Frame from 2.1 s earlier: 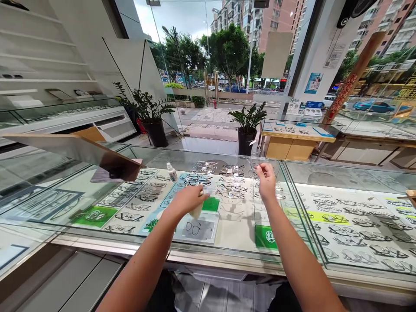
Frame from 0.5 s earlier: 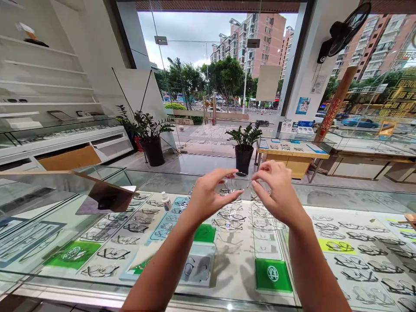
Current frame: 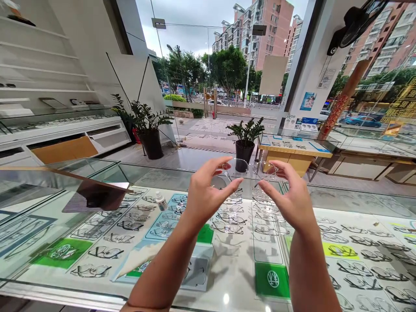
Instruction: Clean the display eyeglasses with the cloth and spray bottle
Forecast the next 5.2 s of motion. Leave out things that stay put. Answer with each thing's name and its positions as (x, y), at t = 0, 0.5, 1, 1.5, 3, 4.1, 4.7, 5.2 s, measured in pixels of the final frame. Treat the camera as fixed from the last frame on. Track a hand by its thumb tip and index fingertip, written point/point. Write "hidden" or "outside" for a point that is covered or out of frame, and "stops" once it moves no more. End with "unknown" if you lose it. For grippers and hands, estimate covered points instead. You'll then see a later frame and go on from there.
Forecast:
thin silver-framed eyeglasses: (251, 169) (250, 168) (251, 168) (254, 167) (251, 169) (256, 166) (253, 166) (252, 177)
left hand: (241, 179)/(234, 159) (240, 178)/(233, 160) (243, 179)/(234, 161) (244, 177)/(236, 159) (245, 180)/(236, 160) (245, 178)/(238, 158) (244, 177)/(236, 158) (250, 183)/(247, 163)
right hand: (260, 182)/(268, 163) (261, 179)/(273, 162) (264, 177)/(273, 164) (264, 178)/(276, 163) (264, 180)/(272, 168) (268, 177)/(281, 164) (264, 177)/(276, 163) (264, 179)/(259, 174)

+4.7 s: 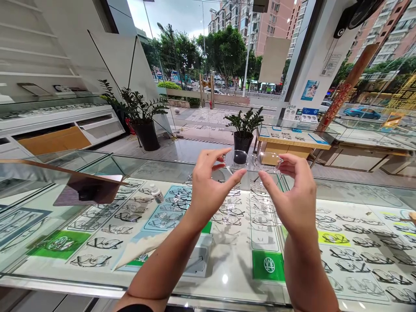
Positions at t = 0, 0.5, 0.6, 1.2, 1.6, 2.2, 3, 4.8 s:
thin silver-framed eyeglasses: (252, 159) (251, 172) (252, 173) (257, 174) (262, 166) (251, 164) (244, 161) hidden
left hand: (243, 171)/(234, 151) (248, 178)/(246, 157) (249, 180)/(248, 157) (246, 178)/(242, 153) (245, 166)/(248, 163) (243, 168)/(242, 152) (248, 168)/(244, 173) (236, 178)/(233, 177)
right hand: (264, 172)/(277, 157) (264, 173)/(259, 168) (263, 174)/(258, 172) (261, 174)/(260, 175) (268, 166)/(269, 166) (257, 167)/(258, 170) (249, 169)/(247, 171) (296, 165)/(296, 193)

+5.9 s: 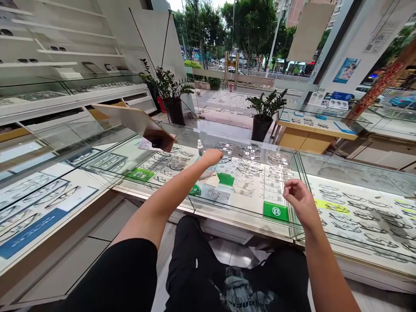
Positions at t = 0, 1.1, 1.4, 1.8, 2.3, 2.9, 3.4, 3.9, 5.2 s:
black-framed eyeglasses: (224, 159) (258, 147) (260, 150) (260, 151) (259, 148) (262, 149) (267, 153) stops
left hand: (219, 160)/(220, 161) (258, 146)/(256, 148) (259, 152)/(257, 155) (260, 152)/(258, 154) (258, 151)/(257, 154) (259, 153)/(259, 155) (263, 156)/(262, 158) (257, 148)/(255, 150) (260, 151)/(261, 153)
right hand: (283, 191)/(285, 185) (266, 152)/(265, 154) (263, 155)/(262, 157) (262, 156)/(261, 158) (272, 153)/(270, 154) (269, 153)/(270, 154) (267, 155)/(269, 149) (268, 152)/(269, 160) (260, 157)/(259, 155)

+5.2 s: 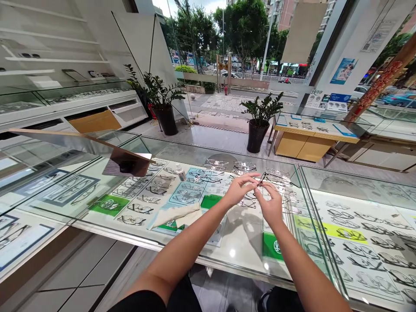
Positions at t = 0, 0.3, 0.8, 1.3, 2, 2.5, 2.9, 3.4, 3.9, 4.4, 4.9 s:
black-framed eyeglasses: (263, 181) (276, 179) (275, 181) (281, 169) (275, 154) (263, 157) (268, 155) (279, 149) (293, 146) (303, 149) (310, 154)
small white spray bottle: (181, 172) (181, 172) (176, 169) (191, 162) (232, 145) (239, 152) (241, 152) (250, 160) (202, 142) (153, 172) (153, 176)
left hand: (257, 183)/(259, 184) (210, 159)/(202, 150) (188, 169)/(177, 162) unknown
right hand: (257, 189)/(256, 186) (265, 186)/(264, 183) (271, 184)/(270, 178) (278, 172)/(274, 168) (274, 154)/(268, 154) (263, 160)/(255, 164) (269, 156)/(261, 159) (283, 148)/(274, 148) (295, 148)/(284, 147) (305, 154)/(292, 152) (311, 157)/(298, 155)

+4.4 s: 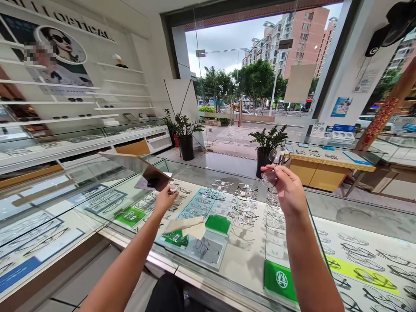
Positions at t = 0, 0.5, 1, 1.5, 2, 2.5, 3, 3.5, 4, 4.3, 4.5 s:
black-framed eyeglasses: (274, 165) (278, 168) (273, 169) (273, 169) (273, 167) (263, 172) (253, 171) stops
beige cleaning cloth: (187, 226) (187, 226) (193, 228) (190, 216) (228, 184) (249, 168) (238, 164) (238, 162) (242, 162) stops
left hand: (179, 192)/(176, 192) (176, 195)/(169, 190) (190, 229)/(192, 222) (191, 210)/(192, 209) (231, 177)/(228, 184) (250, 162)/(253, 164) (246, 159)/(251, 165) (247, 160)/(249, 171) (252, 164)/(254, 166) stops
right hand: (275, 168)/(268, 167) (278, 170)/(271, 169) (274, 172)/(267, 171) (276, 171)/(268, 171) (275, 169)/(268, 169) (268, 167)/(262, 169) (253, 172)/(248, 175) stops

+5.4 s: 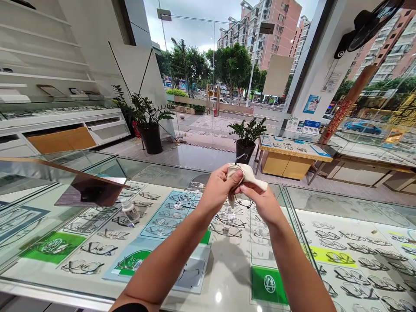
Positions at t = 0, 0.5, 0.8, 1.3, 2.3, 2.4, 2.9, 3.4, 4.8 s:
black-framed eyeglasses: (242, 184) (245, 182) (242, 183) (244, 181) (240, 182) (239, 183) (252, 183) (254, 177) (247, 185)
beige cleaning cloth: (242, 178) (241, 178) (241, 176) (240, 176) (236, 179) (235, 182) (234, 177) hidden (237, 194)
left hand: (245, 172)/(243, 174) (248, 178)/(245, 173) (239, 166)/(241, 173) (239, 167)/(242, 167) (247, 176)/(242, 172) (242, 168)/(240, 174) (232, 160)/(235, 167) unknown
right hand: (241, 186)/(236, 190) (244, 183)/(239, 186) (241, 184)/(237, 189) (251, 177)/(251, 172) (243, 184)/(243, 188) (240, 186)/(241, 191) (258, 173)/(257, 176) (265, 181)/(261, 182) (247, 181)/(249, 181)

